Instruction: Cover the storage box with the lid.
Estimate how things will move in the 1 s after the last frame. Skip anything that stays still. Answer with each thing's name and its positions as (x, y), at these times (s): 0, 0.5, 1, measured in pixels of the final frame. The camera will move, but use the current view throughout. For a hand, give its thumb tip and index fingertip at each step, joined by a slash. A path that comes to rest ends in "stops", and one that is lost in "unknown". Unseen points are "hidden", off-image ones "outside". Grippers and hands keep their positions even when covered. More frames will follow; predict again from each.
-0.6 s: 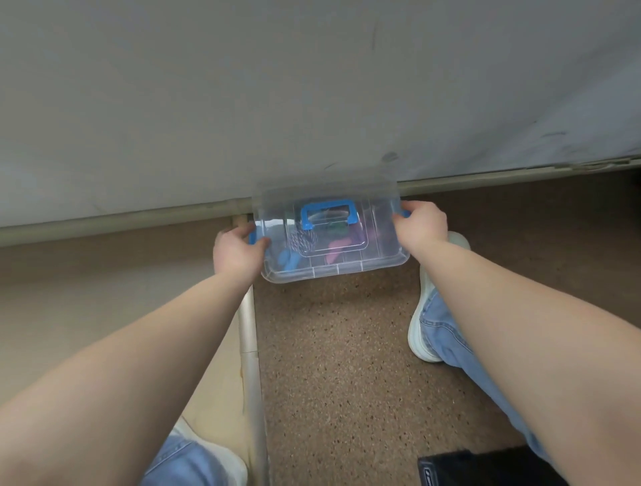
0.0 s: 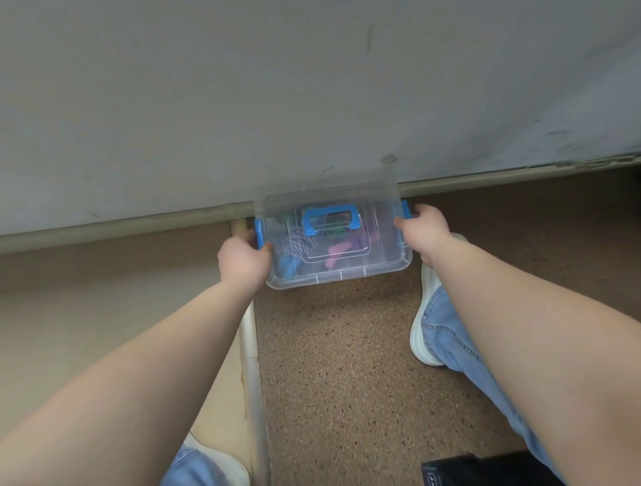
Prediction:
clear plastic storage box with blue-handled lid: (334, 238) (318, 239) (305, 242)
left hand: (267, 245)/(265, 236) (251, 248)/(250, 251) (252, 253)/(229, 222)
right hand: (399, 219)/(409, 208) (389, 219)/(388, 216) (357, 221)/(371, 203)

